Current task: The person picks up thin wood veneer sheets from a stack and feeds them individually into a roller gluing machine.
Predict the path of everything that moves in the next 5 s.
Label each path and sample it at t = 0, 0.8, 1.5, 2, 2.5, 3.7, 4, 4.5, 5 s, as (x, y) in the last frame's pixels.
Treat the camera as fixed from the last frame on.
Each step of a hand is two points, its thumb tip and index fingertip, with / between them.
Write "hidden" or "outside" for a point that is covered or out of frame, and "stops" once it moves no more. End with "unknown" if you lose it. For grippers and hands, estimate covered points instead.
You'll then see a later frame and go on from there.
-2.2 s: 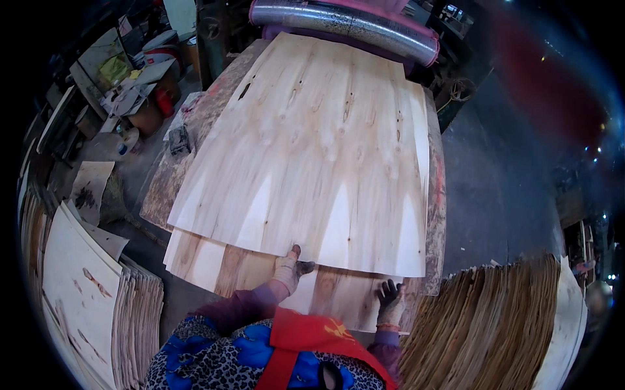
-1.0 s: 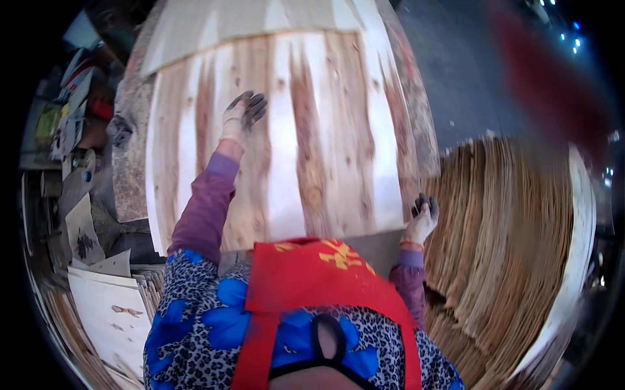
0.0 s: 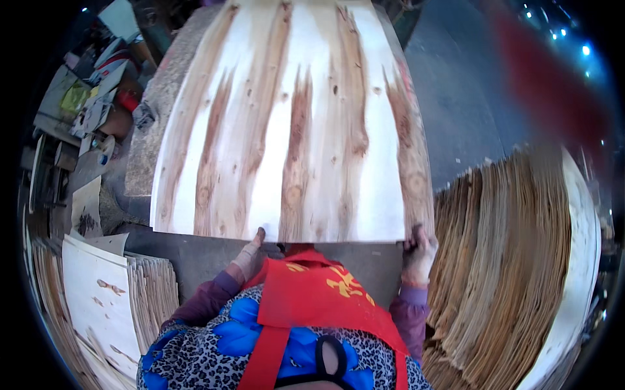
brown-streaked veneer sheets: (298, 122) (278, 110) (278, 114) (262, 104) (298, 70) stops
left hand: (262, 229)/(278, 243) (270, 220)/(282, 224) (200, 220)/(203, 220) (188, 208)/(191, 209) (237, 232)/(238, 228) (340, 321)/(367, 308) outside unknown
right hand: (419, 225)/(415, 234) (402, 217)/(400, 224) (398, 230)/(396, 229) (384, 210)/(384, 211) (392, 259)/(383, 255) (294, 379)/(294, 374) outside outside unknown

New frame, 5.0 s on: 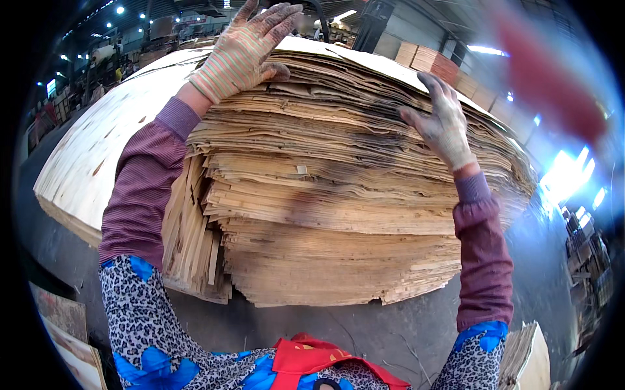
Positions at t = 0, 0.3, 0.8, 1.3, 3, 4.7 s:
white veneer sheet with knots and a crack: (361, 58) (355, 53) (350, 48) (355, 59) (378, 171) (366, 244)
left hand: (293, 67)/(317, 15) (294, 63)/(308, 2) (292, 53)/(309, 22) (299, 57)/(311, 50) outside (427, 261)/(445, 230)
right hand: (404, 113)/(426, 77) (382, 92)/(401, 57) (408, 70)/(405, 65) (396, 86)/(393, 82) (540, 304)/(526, 294) (417, 342)/(403, 337)

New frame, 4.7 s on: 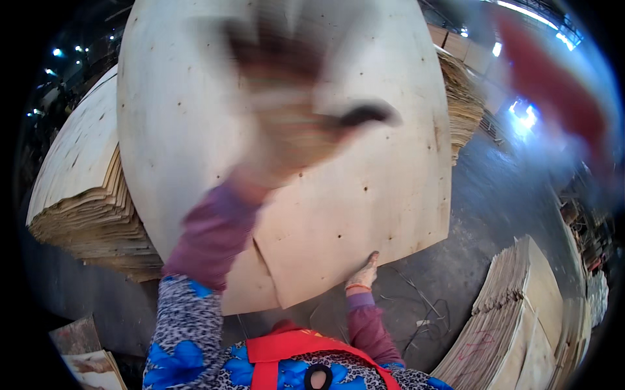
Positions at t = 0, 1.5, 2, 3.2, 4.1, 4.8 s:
white veneer sheet with knots and a crack: (312, 175) (199, 143) (144, 288) hidden hidden hidden
left hand: (307, 136)/(307, 103) (149, 240)/(150, 219) (179, 314)/(168, 288) unknown

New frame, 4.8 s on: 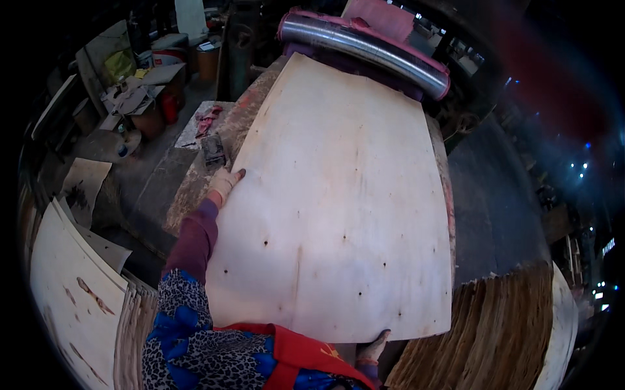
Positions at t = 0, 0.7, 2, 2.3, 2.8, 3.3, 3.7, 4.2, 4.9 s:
white veneer sheet with knots and a crack: (337, 190) (351, 236) (411, 250) (406, 221) (385, 158) (381, 138) hidden hidden hidden
white veneer sheet with a torn corner: hidden hidden (423, 345) (423, 345) (423, 345) (423, 345) (419, 278) (445, 294) (416, 231)
left hand: (243, 172)/(229, 167) (230, 187)/(214, 179) (341, 333)/(353, 326) (379, 298)/(385, 298) (359, 194)/(358, 198) (390, 205)/(390, 204) (358, 298)/(357, 295) (346, 339)/(348, 349) (376, 287)/(370, 284)
right hand: (390, 331)/(380, 320) (437, 356)/(436, 353) (512, 309)/(506, 299) (510, 283)/(502, 276) (499, 265)/(494, 260) (457, 330)/(455, 326) (450, 340)/(449, 337) (492, 331)/(492, 317) (471, 328)/(470, 322)

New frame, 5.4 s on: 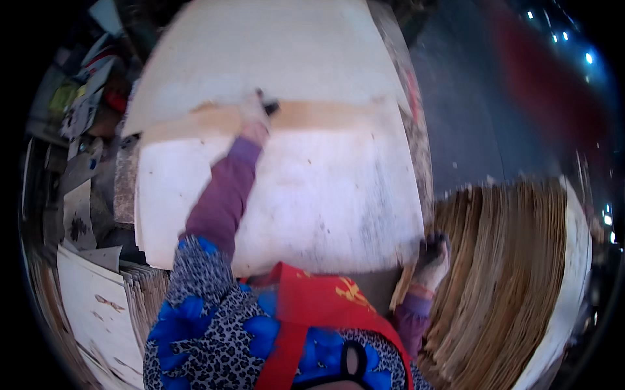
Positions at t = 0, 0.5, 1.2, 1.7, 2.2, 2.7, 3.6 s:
white veneer sheet with a torn corner: (273, 58) (228, 28) hidden hidden hidden hidden hidden
white veneer sheet with grey smudges: (293, 195) (293, 195) (262, 159) (244, 108) (259, 41) (228, 25) hidden
beige veneer sheet: hidden hidden (293, 174) (293, 174) (293, 174) (293, 174) (260, 121)
left hand: (252, 90)/(258, 90) (274, 137)/(283, 134) (259, 254)/(277, 253) (254, 189)/(265, 190) (253, 79)/(260, 83) (296, 140)/(304, 139) (246, 227)/(260, 224)
right hand: (444, 241)/(444, 231) (431, 259)/(438, 250) (446, 232)/(432, 220) (448, 228)/(433, 215) (444, 238)/(435, 227) (419, 259)/(428, 250) (430, 212)/(420, 215)

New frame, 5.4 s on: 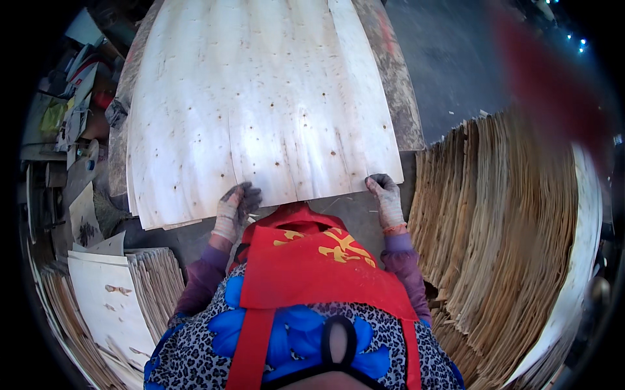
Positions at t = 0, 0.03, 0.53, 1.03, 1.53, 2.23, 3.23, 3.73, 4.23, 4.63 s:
wavy split veneer sheet: (264, 102) (263, 105) (223, 83) (214, 74) (218, 90) (233, 97) (229, 88) (223, 50) (222, 14) outside
left hand: (240, 188)/(249, 188) (241, 192)/(250, 194) (201, 202)/(210, 197) (198, 206)/(204, 200) (159, 220)/(166, 209) (138, 217)/(143, 211) (168, 218)/(173, 208) (173, 161)/(169, 166) (176, 85)/(180, 88) (184, 61)/(185, 61)
right hand: (368, 179)/(369, 181) (367, 177)/(369, 181) (387, 140)/(356, 126) (348, 63)/(310, 57) (303, 38)/(307, 45) (326, 198)/(314, 190) (379, 155)/(389, 131) (372, 95)/(372, 75) (347, 26)/(348, 15) (357, 27)/(356, 22)

